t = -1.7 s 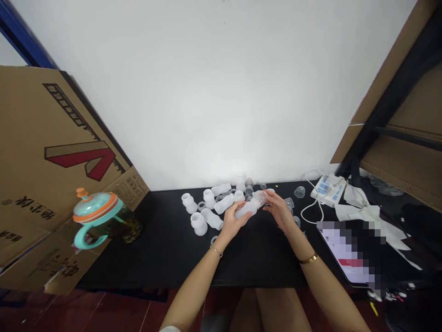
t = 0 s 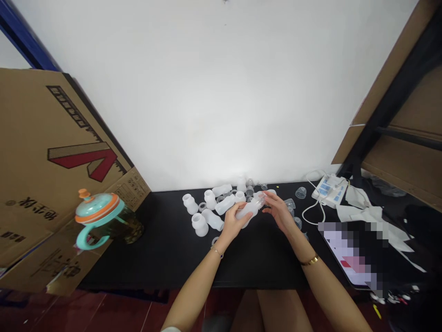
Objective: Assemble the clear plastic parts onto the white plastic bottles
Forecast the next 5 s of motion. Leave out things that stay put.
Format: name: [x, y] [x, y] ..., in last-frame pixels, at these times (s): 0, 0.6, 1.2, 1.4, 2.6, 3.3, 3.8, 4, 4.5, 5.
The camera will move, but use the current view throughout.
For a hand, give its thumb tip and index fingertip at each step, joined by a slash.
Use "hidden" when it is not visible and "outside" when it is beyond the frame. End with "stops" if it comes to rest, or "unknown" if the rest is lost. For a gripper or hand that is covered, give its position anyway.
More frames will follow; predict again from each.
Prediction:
white baby bottle with clear cap: [250, 207] [253, 215] [253, 213] [252, 214] [249, 218] [245, 224] [249, 221] stops
left hand: [252, 212]/[248, 204] [253, 214]/[248, 199] [258, 221]/[248, 197] [256, 220]/[248, 198] [255, 224]/[247, 202] [251, 222]/[253, 207] [251, 217]/[251, 201] [252, 218]/[253, 205] stops
right hand: [265, 198]/[262, 192] [255, 212]/[256, 188] [253, 214]/[255, 189] [253, 214]/[254, 190] [249, 218]/[251, 196] [252, 219]/[249, 195] [251, 224]/[250, 193] [251, 226]/[251, 194] stops

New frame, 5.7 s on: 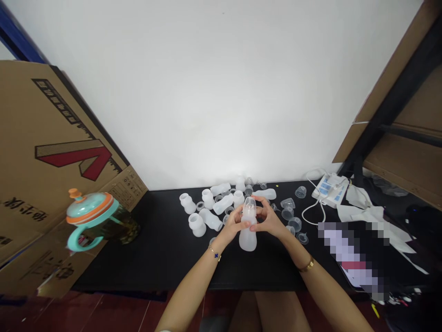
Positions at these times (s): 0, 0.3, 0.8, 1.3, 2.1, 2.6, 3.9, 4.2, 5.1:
white baby bottle with clear cap: [249, 225] [245, 218] [245, 216] [246, 217] [246, 216] [250, 212] [249, 211] [251, 211] [252, 217]
left hand: [251, 222]/[253, 209] [251, 216]/[247, 201] [254, 220]/[245, 204] [255, 220]/[245, 209] [255, 218]/[246, 206] [256, 220]/[249, 201] [255, 219]/[248, 206] [256, 221]/[249, 207] [258, 227]/[252, 210]
right hand: [250, 229]/[250, 198] [249, 222]/[251, 191] [246, 228]/[249, 192] [245, 227]/[248, 194] [248, 226]/[249, 193] [257, 203]/[255, 204] [261, 201]/[261, 206] [260, 201]/[264, 207] [262, 204]/[268, 212]

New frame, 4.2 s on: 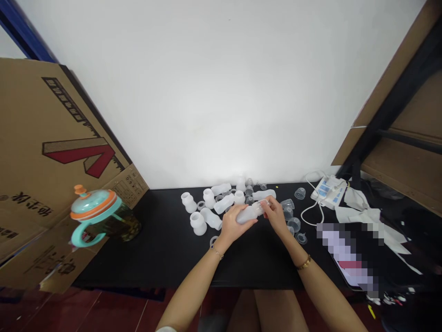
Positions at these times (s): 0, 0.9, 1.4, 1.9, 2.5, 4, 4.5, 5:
white baby bottle with clear cap: [251, 211] [253, 217] [253, 217] [252, 217] [252, 219] [253, 219] [247, 208] [245, 202]
left hand: [256, 220]/[249, 207] [258, 226]/[252, 210] [258, 226]/[252, 210] [257, 223]/[251, 209] [258, 227]/[251, 211] [258, 225]/[251, 211] [247, 208]/[249, 206] [245, 207]/[244, 200]
right hand: [261, 201]/[265, 208] [263, 204]/[268, 212] [262, 204]/[266, 212] [261, 202]/[265, 211] [261, 205]/[266, 213] [259, 204]/[263, 211] [251, 209]/[247, 205] [246, 214]/[247, 200]

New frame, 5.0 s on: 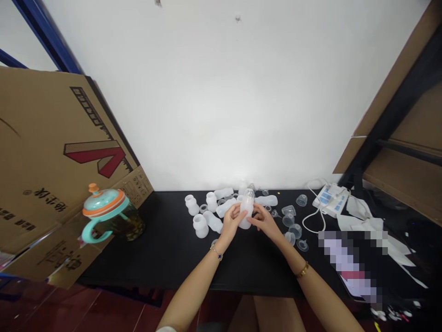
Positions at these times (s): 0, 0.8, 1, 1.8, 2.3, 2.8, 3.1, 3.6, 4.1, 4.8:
white baby bottle with clear cap: [247, 207] [249, 208] [249, 209] [250, 207] [250, 208] [253, 204] [262, 202] [241, 206] [146, 194] [181, 197]
left hand: [246, 210]/[246, 204] [246, 210]/[243, 204] [246, 210]/[244, 205] [246, 210]/[244, 204] [246, 211]/[244, 205] [249, 213]/[246, 205] [253, 218]/[250, 207] [247, 216]/[240, 205] [166, 195]/[153, 193] [186, 204]/[182, 198]
right hand: [248, 218]/[249, 205] [251, 215]/[247, 206] [251, 214]/[247, 207] [252, 215]/[250, 205] [251, 215]/[249, 207] [252, 215]/[254, 204] [260, 209]/[263, 199] [254, 217]/[255, 201] [253, 217]/[253, 203] [249, 217]/[247, 208]

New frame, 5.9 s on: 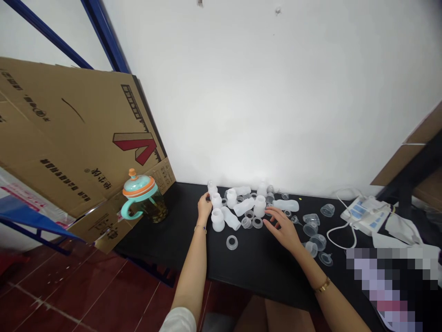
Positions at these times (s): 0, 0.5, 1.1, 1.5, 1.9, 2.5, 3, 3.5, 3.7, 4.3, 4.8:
clear plastic collar ring: [257, 222] [257, 222] [257, 222] [258, 222] [259, 222] [265, 227] stops
clear silicone nipple: hidden hidden [287, 213] [287, 213] [287, 213] [287, 214] [287, 215] [285, 214] [282, 213] [278, 212] [275, 214]
right hand: [266, 220]/[263, 213] [266, 220]/[263, 215] [265, 222]/[263, 221] [270, 221]/[266, 219] [273, 221]/[268, 221] [290, 213]/[287, 213] [288, 216]/[286, 217] [290, 218]/[283, 212] [289, 218]/[282, 213] [281, 214]/[278, 212] [277, 213]/[274, 212]

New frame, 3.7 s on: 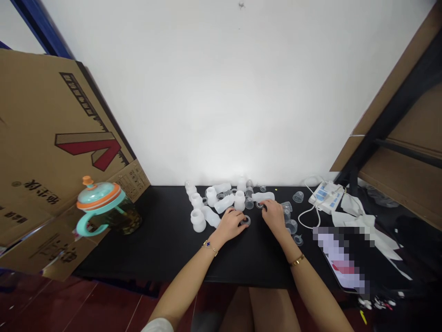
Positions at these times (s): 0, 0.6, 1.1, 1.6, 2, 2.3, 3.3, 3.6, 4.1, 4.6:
clear plastic collar ring: [246, 220] [246, 221] [246, 221] [246, 220] [245, 212] [243, 209] stops
clear silicone nipple: [260, 205] [256, 205] [253, 207] [252, 207] [254, 207] [254, 208] [250, 206] stops
left hand: [247, 225]/[246, 222] [247, 225]/[246, 222] [247, 225]/[246, 223] [247, 223]/[247, 223] [245, 216]/[246, 215] [244, 213]/[243, 213] [239, 206]/[237, 210] [239, 206]/[236, 209] [241, 209]/[236, 206] [243, 214]/[240, 203]
right hand: [266, 208]/[260, 205] [259, 205]/[256, 204] [255, 206]/[252, 205] [254, 206]/[251, 205] [256, 202]/[254, 204] [255, 202]/[254, 205] [253, 204]/[252, 205] [252, 205]/[253, 206] [252, 209]/[251, 202] [253, 210]/[251, 201]

